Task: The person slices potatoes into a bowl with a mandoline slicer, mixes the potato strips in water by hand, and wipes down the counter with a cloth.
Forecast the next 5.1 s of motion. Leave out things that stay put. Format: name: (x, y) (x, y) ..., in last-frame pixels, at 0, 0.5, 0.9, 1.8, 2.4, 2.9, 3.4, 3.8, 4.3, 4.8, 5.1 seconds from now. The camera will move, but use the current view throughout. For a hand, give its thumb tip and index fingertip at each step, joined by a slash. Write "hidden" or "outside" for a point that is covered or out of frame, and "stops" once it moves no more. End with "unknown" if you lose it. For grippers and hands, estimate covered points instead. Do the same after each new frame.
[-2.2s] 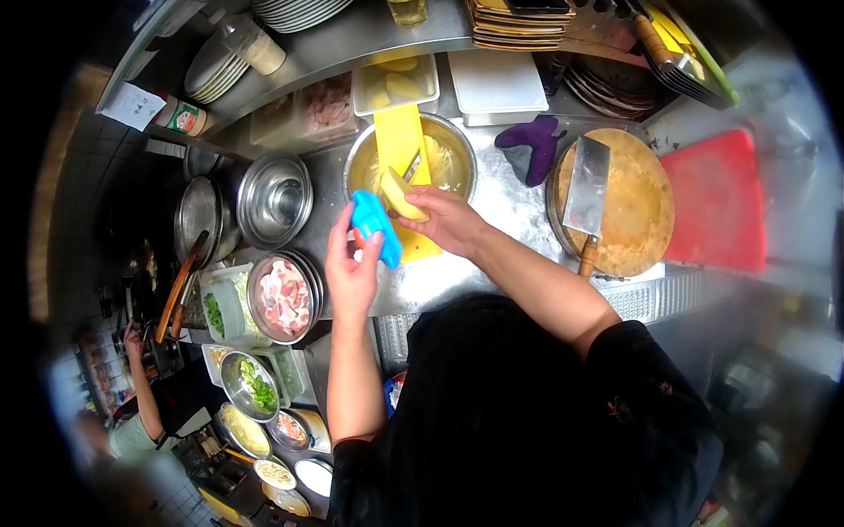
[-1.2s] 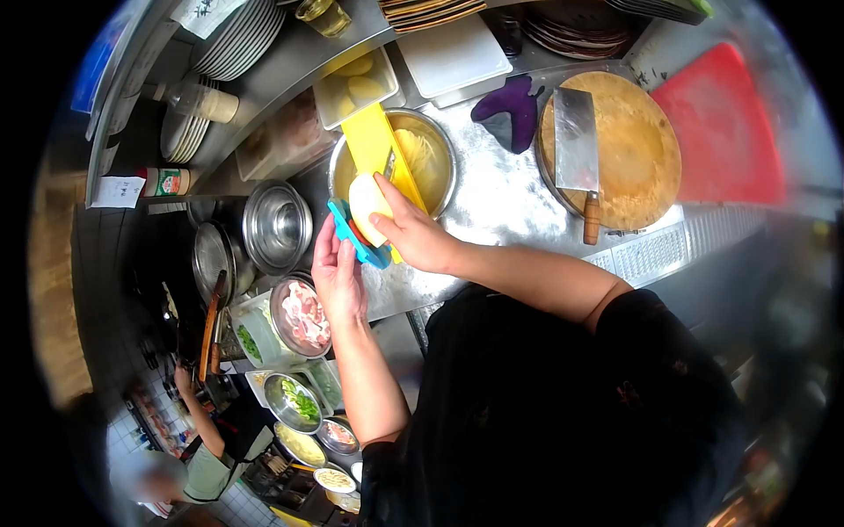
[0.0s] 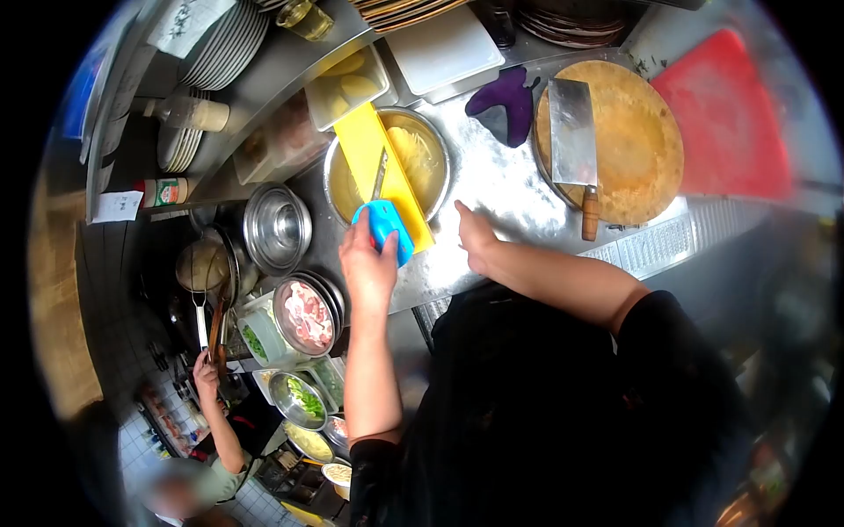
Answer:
blue slicer hand guard: (385, 231) (401, 219) (399, 208) (367, 123) (367, 134) (362, 131) (364, 130) (390, 190) (342, 180) (354, 240) (342, 254)
peeled potato piece: hidden hidden hidden hidden hidden hidden hidden hidden (346, 170) (365, 221) (349, 232)
left hand: (391, 237)/(365, 212) (410, 225)/(388, 203) (407, 209)/(389, 189) (374, 128)/(362, 118) (373, 139)/(362, 130) (368, 133)/(357, 126) (371, 133)/(358, 126) (397, 189)/(382, 175) (323, 163)/(332, 153) (327, 236)/(334, 214) (312, 258)/(327, 231)
right hand: (452, 199)/(457, 214) (428, 223)/(390, 241) (426, 226)/(396, 233) (439, 215)/(396, 240) (442, 212)/(396, 244) (440, 212)/(395, 243) (439, 214)/(395, 243) (439, 213)/(396, 237) (428, 227)/(403, 260) (351, 225)/(354, 200) (341, 242)/(338, 219)

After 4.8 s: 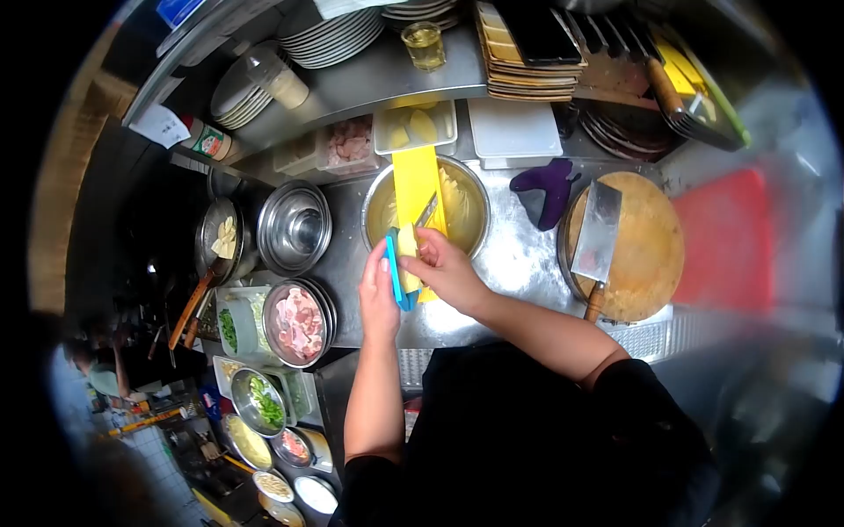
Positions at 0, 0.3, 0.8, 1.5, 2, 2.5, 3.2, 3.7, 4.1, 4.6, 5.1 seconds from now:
yellow mandoline slicer: (421, 211) (421, 211) (421, 211) (421, 211) (421, 211) (417, 225) (358, 251) (358, 229) (356, 237) (355, 241) (360, 235)
blue slicer hand guard: (398, 271) (379, 280) (380, 281) (352, 305) (351, 280) (363, 271) stops
peeled potato piece: (409, 257) (390, 261) (389, 263) (419, 131) (417, 120) (417, 120) hidden hidden hidden hidden hidden
left hand: (380, 259)/(387, 240) (353, 274)/(373, 253) (352, 274)/(372, 250) (339, 296)/(339, 290) (346, 273)/(335, 275) (410, 288)/(411, 283) (330, 248)/(324, 241) (339, 196)/(335, 195) (319, 214)/(316, 211) (306, 233)/(309, 229) (309, 232)/(310, 227)
right hand: (406, 257)/(410, 234) (391, 269)/(389, 246) (402, 260)/(403, 241) (411, 132)/(429, 125) (451, 181)/(463, 174) (438, 238)/(435, 236) (442, 228)/(446, 236) (353, 190)/(363, 209) (416, 215)/(414, 204) (409, 248)/(404, 239) (413, 241)/(409, 235)

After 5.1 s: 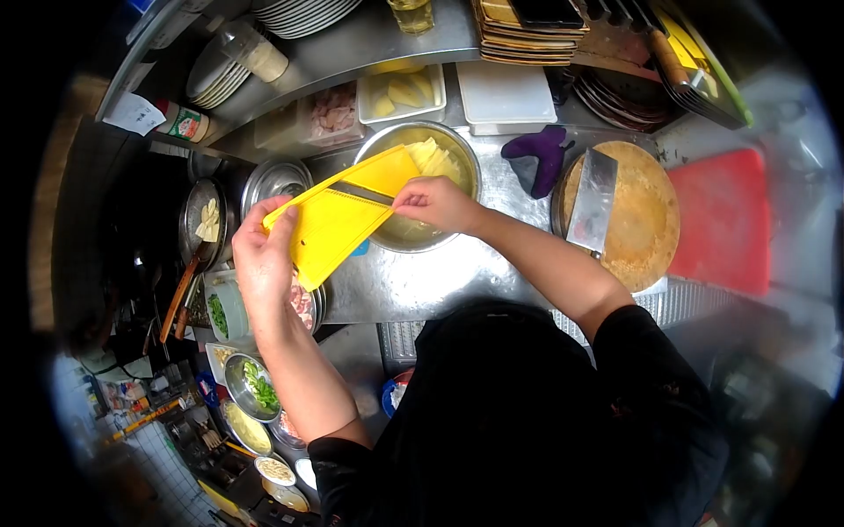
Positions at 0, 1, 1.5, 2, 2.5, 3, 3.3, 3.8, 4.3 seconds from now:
yellow mandoline slicer: (346, 208) (368, 230) (339, 238) (311, 219) (314, 214) (319, 208) (335, 217) (319, 210) (402, 240)
left hand: (291, 209)/(292, 203) (366, 302)/(293, 284) (316, 296)/(245, 275) (280, 248)/(232, 235) (296, 228)/(251, 214) (319, 212)/(272, 188) (328, 211)/(279, 179) (355, 205)/(302, 156) (464, 296)/(515, 290)
right hand: (403, 211)/(398, 205) (407, 203)/(403, 207) (389, 215)/(381, 213) (436, 221)/(440, 219) (402, 187)/(400, 197) (341, 195)/(345, 203) (380, 194)/(390, 173) (419, 187)/(409, 152) (465, 234)/(461, 239)

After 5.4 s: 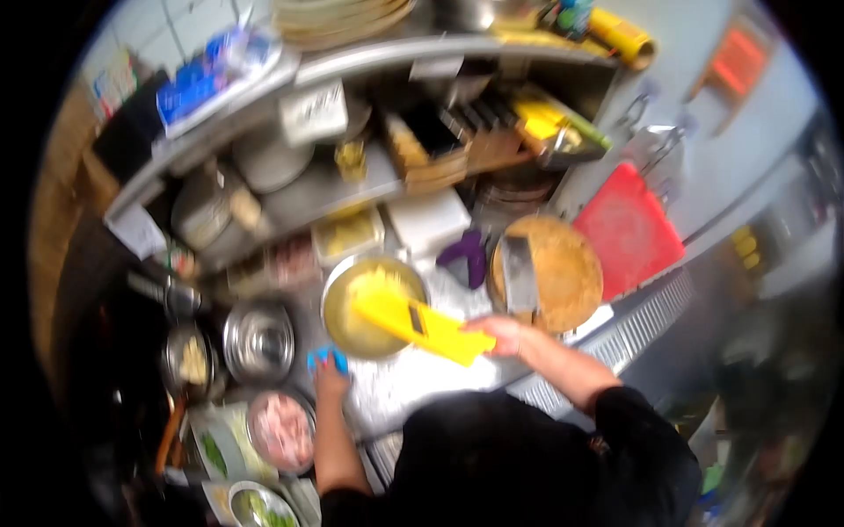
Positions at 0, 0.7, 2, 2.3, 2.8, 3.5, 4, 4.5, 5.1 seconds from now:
yellow mandoline slicer: (419, 324) (440, 315) (432, 299) (469, 319) (456, 325) (447, 329) (434, 308) (435, 307) (417, 307)
blue slicer hand guard: (327, 361) (356, 333) (332, 377) stops
left hand: (347, 375)/(328, 352) (360, 348)/(354, 326) (415, 312)/(402, 296) (461, 341)/(458, 330) (457, 340)/(456, 336) (444, 344)/(440, 338) (426, 323)/(416, 311) (428, 324)/(417, 310) (409, 324)/(398, 311)
right hand: (463, 329)/(453, 332) (485, 323)/(473, 310) (494, 327)/(479, 299) (528, 295)/(529, 263) (530, 301)/(531, 273) (506, 308)/(506, 303) (480, 298)/(481, 288) (471, 294)/(469, 288) (467, 300)/(458, 291)

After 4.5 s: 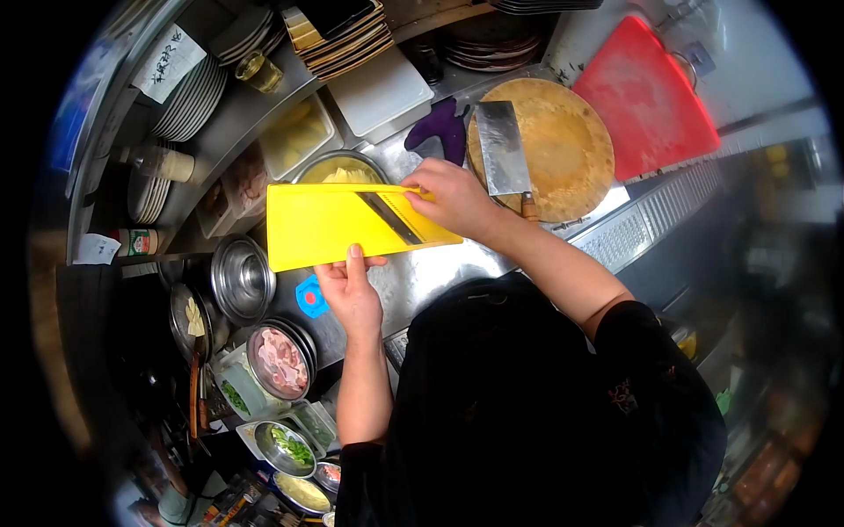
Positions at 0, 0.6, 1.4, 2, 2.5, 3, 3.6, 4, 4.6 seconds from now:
yellow mandoline slicer: (361, 223) (338, 227) (332, 225) (335, 231) (326, 250) (364, 263) (391, 215) (378, 226) (350, 257)
blue slicer hand guard: (311, 296) (311, 296) (311, 296) (311, 296) (311, 296) (311, 296) (304, 303) (319, 292) (314, 251)
left hand: (353, 246)/(339, 231) (332, 250)/(318, 236) (325, 249)/(311, 238) (336, 256)/(319, 242) (329, 274)/(314, 265) (381, 284)/(371, 274) (307, 291)/(283, 294) (326, 292)/(312, 288) (323, 272)/(289, 251)
right hand: (412, 195)/(409, 186) (409, 203)/(392, 194) (418, 213)/(416, 201) (404, 213)/(406, 209) (456, 227)/(455, 226) (439, 241)/(424, 206) (469, 213)/(464, 211) (447, 220)/(444, 220) (427, 240)/(428, 240)

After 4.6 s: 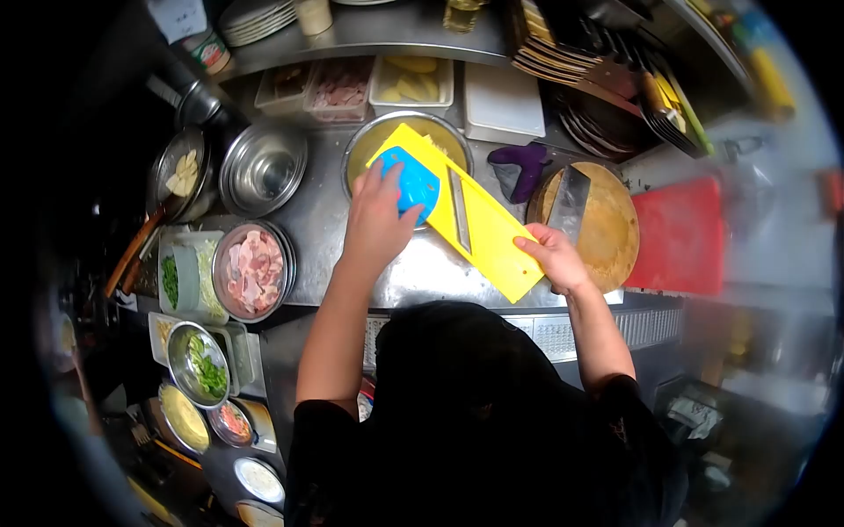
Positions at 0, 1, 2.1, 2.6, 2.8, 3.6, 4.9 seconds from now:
yellow mandoline slicer: (460, 212) (719, 178) (670, 134) (670, 134) (670, 134) (670, 134) hidden
blue slicer hand guard: (407, 184) (721, 156) hidden hidden hidden hidden hidden
steel bowl of potato strips: (407, 166) (421, 171) (387, 170) (375, 164) (361, 178) (372, 221) (330, 237)
steel bowl of raw meat: (252, 270) (252, 270) (248, 269) (250, 289) (262, 291) (314, 422) (285, 465)
left hand: (415, 208)/(397, 167) (433, 210)/(392, 188) (242, 304)/(246, 309) (260, 330)/(253, 320) (274, 334)/(264, 328) (350, 456)/(334, 444) (314, 499)/(296, 486)
right hand: (517, 241)/(511, 242) (739, 222)/(728, 215) (531, 189)/(538, 167) (378, 135)/(378, 117) (330, 131)/(329, 115) (338, 220)/(324, 204) (223, 352)/(234, 347)

